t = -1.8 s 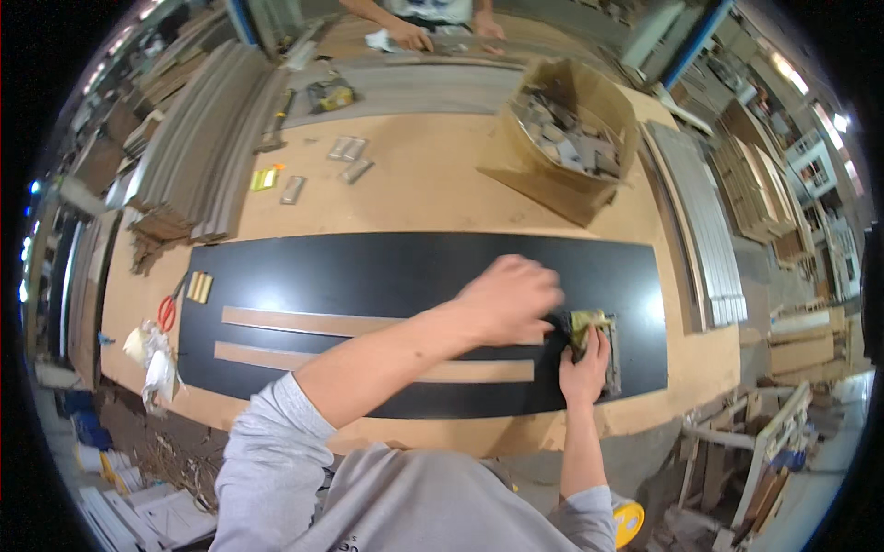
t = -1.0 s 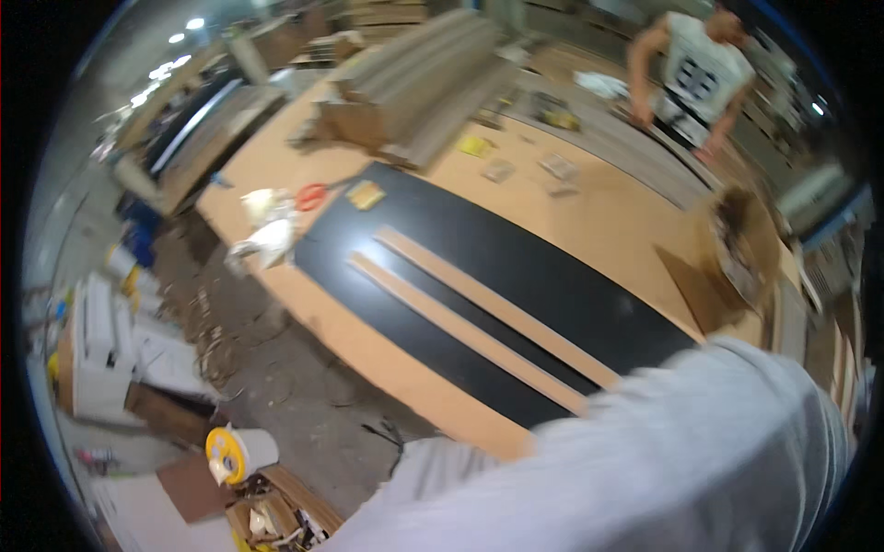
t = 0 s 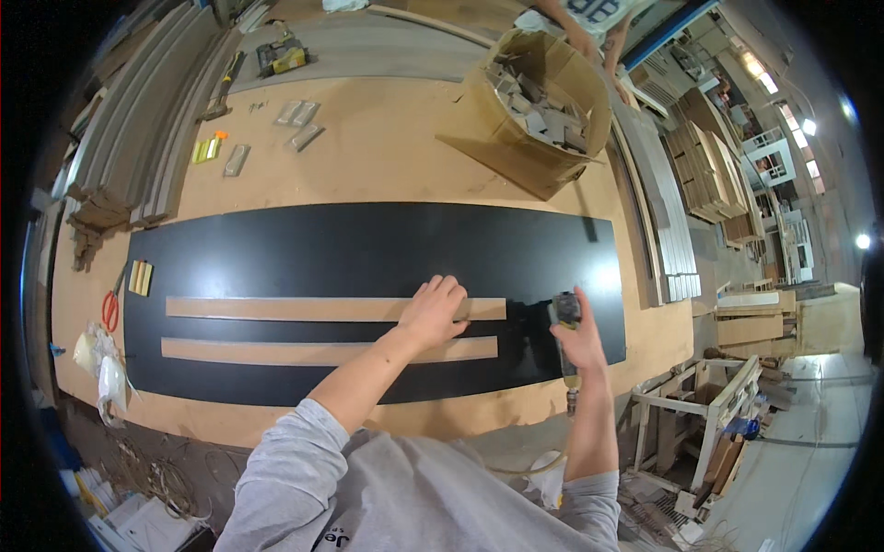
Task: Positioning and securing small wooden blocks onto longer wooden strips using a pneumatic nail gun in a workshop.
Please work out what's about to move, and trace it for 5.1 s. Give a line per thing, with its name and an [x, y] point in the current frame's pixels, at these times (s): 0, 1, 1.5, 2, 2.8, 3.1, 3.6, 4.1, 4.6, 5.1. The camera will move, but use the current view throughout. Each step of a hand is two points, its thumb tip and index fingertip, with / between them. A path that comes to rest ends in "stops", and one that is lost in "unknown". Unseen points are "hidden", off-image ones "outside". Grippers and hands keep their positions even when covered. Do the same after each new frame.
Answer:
yellow pneumatic nail gun: [566, 326] [514, 321] [516, 332] [556, 349] [570, 322] stops
small wooden block: [307, 137] [307, 137] [307, 137] [307, 137] [307, 137] [307, 138] [432, 268] [465, 398] [468, 392] [460, 391]
left hand: [464, 325]/[462, 299] [466, 322]/[464, 301] [466, 323]/[466, 303] [474, 369]/[480, 338] [323, 219]/[308, 197] [304, 162]/[282, 146] [417, 301]/[404, 280] [433, 379]/[448, 378] [431, 389]/[448, 364] [424, 382]/[441, 353]
right hand: [554, 328]/[575, 288] [498, 325]/[496, 287] [497, 338]/[498, 297] [544, 342]/[555, 316] [527, 333]/[546, 316] [527, 339]/[544, 324] [520, 320]/[533, 303] [497, 318]/[431, 313] [455, 405]/[472, 367] [433, 421]/[450, 382]

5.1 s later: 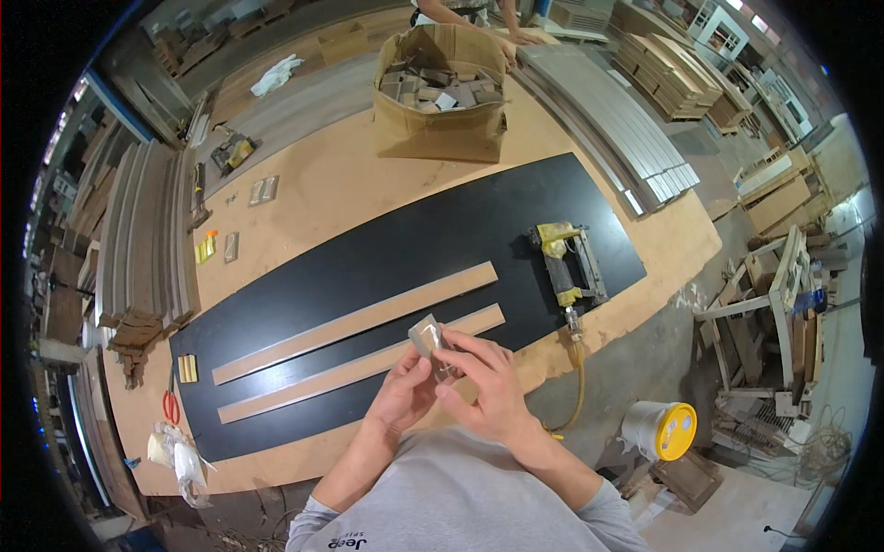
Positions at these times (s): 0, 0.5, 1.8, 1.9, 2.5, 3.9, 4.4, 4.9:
small wooden block: [432, 345] [431, 343] [432, 340] [433, 341] [436, 334] [484, 325] [488, 326] [491, 326]
left hand: [424, 359]/[439, 331] [422, 358]/[436, 326] [413, 347]/[442, 331] [412, 347]/[442, 330] [427, 349]/[443, 329] [467, 351]/[464, 324] stops
right hand: [440, 390]/[441, 348] [436, 390]/[436, 344] [462, 391]/[451, 364] [467, 388]/[456, 362] [462, 369]/[466, 330] [494, 348]/[486, 301] stops

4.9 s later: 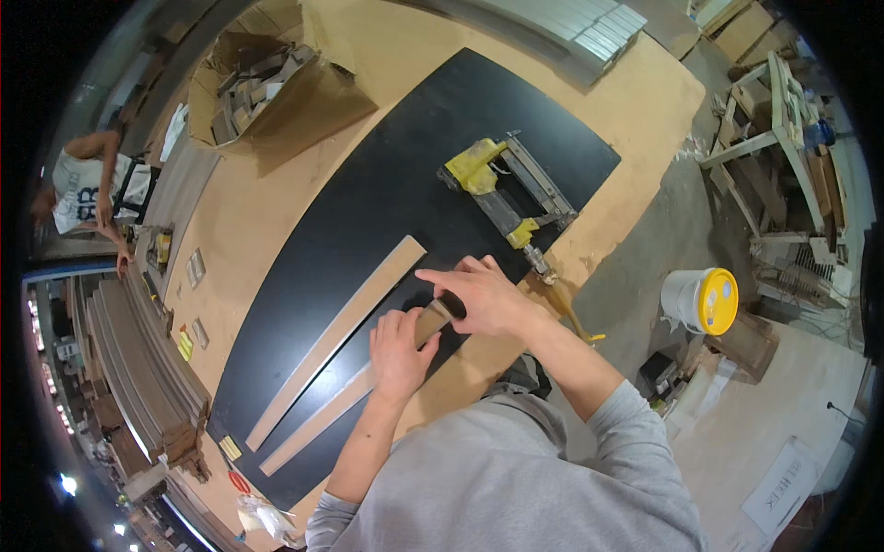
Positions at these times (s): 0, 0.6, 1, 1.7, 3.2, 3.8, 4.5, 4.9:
yellow pneumatic nail gun: [503, 190] [503, 190] [503, 190] [503, 190] [503, 190] [520, 241] [478, 311] [484, 316]
right hand: [461, 322]/[421, 276] [458, 321]/[420, 274] [445, 338]/[441, 290] [450, 323]/[435, 276] [463, 228]/[449, 180] [523, 255]/[495, 186] [471, 327]/[446, 281] [472, 337]/[454, 287]

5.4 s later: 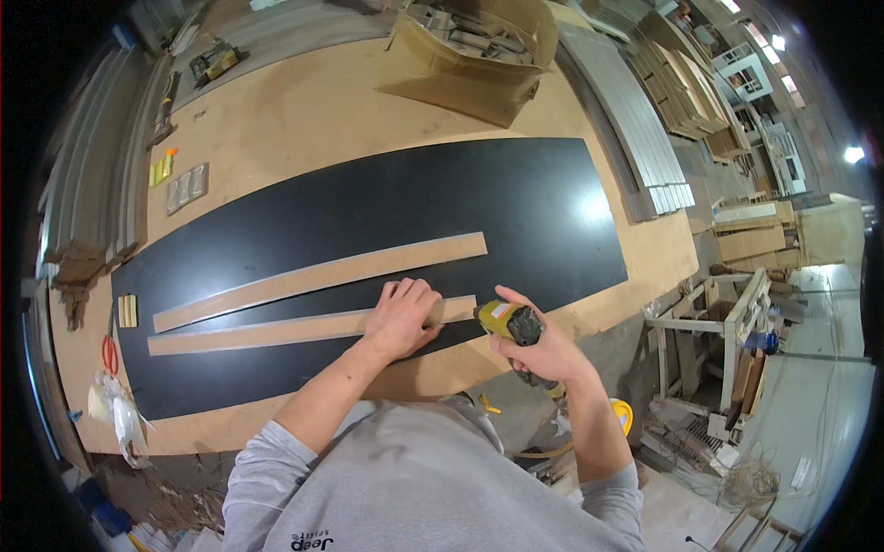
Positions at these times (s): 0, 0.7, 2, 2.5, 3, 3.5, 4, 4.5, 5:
yellow pneumatic nail gun: [514, 333] [470, 318] [537, 276] [550, 268] [555, 277] stops
long wooden strip: [315, 277] [315, 277] [316, 278] [317, 280] [313, 274] [313, 274] [313, 274] [297, 276] [225, 257]
long wooden strip: [311, 328] [307, 330] [311, 331] [311, 331] [317, 325] [303, 336] [325, 318] [273, 310] [193, 298]
left hand: [436, 329]/[436, 301] [439, 328]/[433, 303] [439, 269]/[435, 236] [436, 271]/[431, 242] [315, 343]/[307, 311] [307, 348]/[299, 324] [320, 336]/[321, 310] [306, 332]/[301, 326] [225, 295]/[226, 279]
right hand: [495, 343]/[496, 297] [458, 341]/[455, 289] [511, 293]/[537, 243] [523, 280]/[552, 237] [466, 323]/[471, 289] [471, 330]/[470, 302] [455, 315]/[480, 287] [363, 304]/[340, 255] [313, 354]/[305, 278]

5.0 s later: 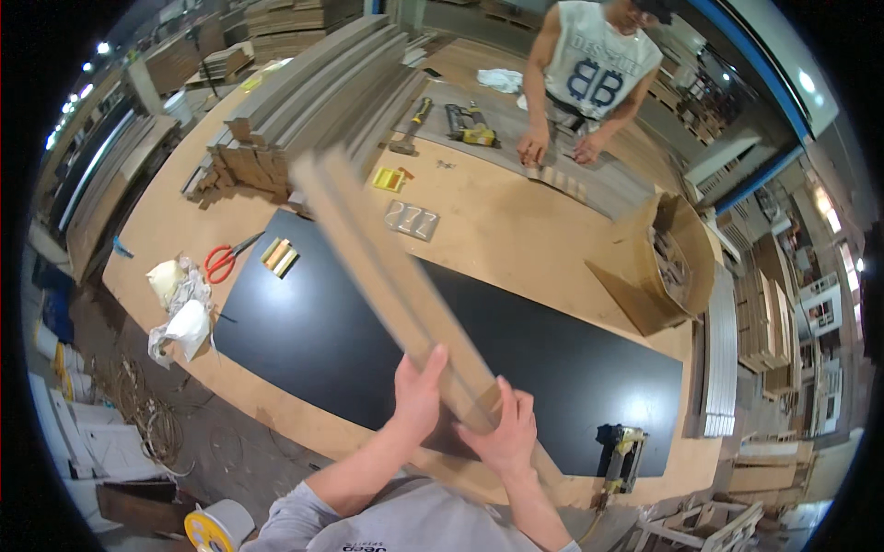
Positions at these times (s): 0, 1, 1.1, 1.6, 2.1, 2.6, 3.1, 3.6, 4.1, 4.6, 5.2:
long wooden strip: [431, 312] [424, 408] [434, 409] [418, 411] stops
long wooden strip: [409, 328] [442, 379] [443, 380] [426, 391] stops
small wooden block: [395, 215] [395, 215] [395, 215] [395, 215] [393, 215] [474, 346] stops
left hand: [441, 350]/[437, 335] [453, 395]/[459, 362] [445, 412]/[458, 378] [411, 298]/[404, 269] [389, 236]/[377, 222] [453, 369]/[453, 347] stops
right hand: [461, 428]/[504, 380] [496, 434]/[488, 443] [501, 433]/[493, 441] [537, 437]/[525, 442] [541, 439]/[527, 446] [488, 392]/[499, 371] [456, 382]/[477, 359] [463, 375]/[478, 352] [461, 377]/[468, 356] [473, 375]/[477, 353] [469, 379]/[473, 358]

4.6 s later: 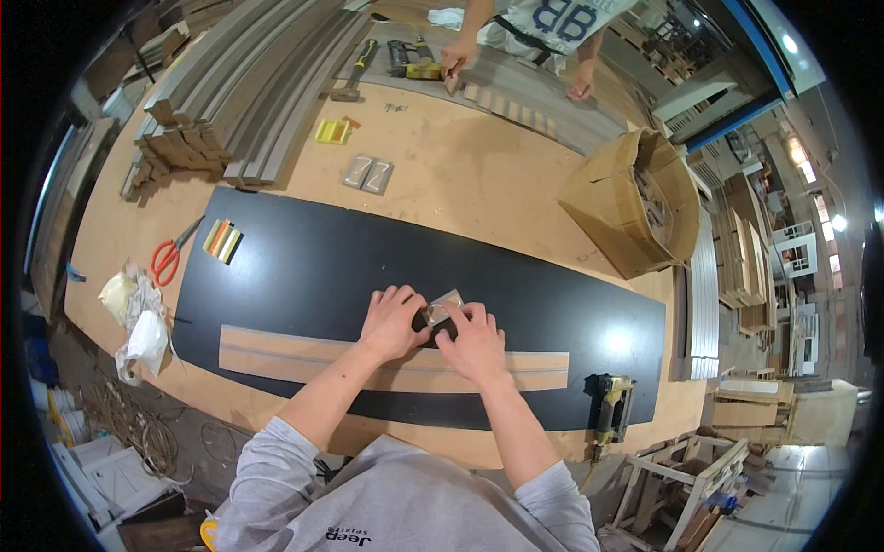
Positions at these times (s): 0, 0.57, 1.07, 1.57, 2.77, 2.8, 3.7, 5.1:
long wooden strip: [398, 360] [398, 360] [398, 360] [398, 360] [398, 360] [398, 360] [411, 335] [412, 342]
small wooden block: [443, 306] [444, 306] [442, 307] [445, 307] [588, 359] [588, 359] [586, 345] [572, 350]
left hand: [426, 332]/[423, 309] [427, 331]/[423, 309] [426, 331]/[423, 308] [425, 331]/[421, 308] [560, 377]/[554, 357] [565, 372]/[559, 352] [517, 348]/[522, 323] [515, 362]/[526, 337]
right hand: [444, 336]/[446, 310] [441, 340]/[442, 316] [459, 333]/[464, 308] [451, 336]/[458, 312] [566, 388]/[587, 379] [572, 387]/[592, 379] [565, 362]/[579, 326] [549, 364]/[568, 319]

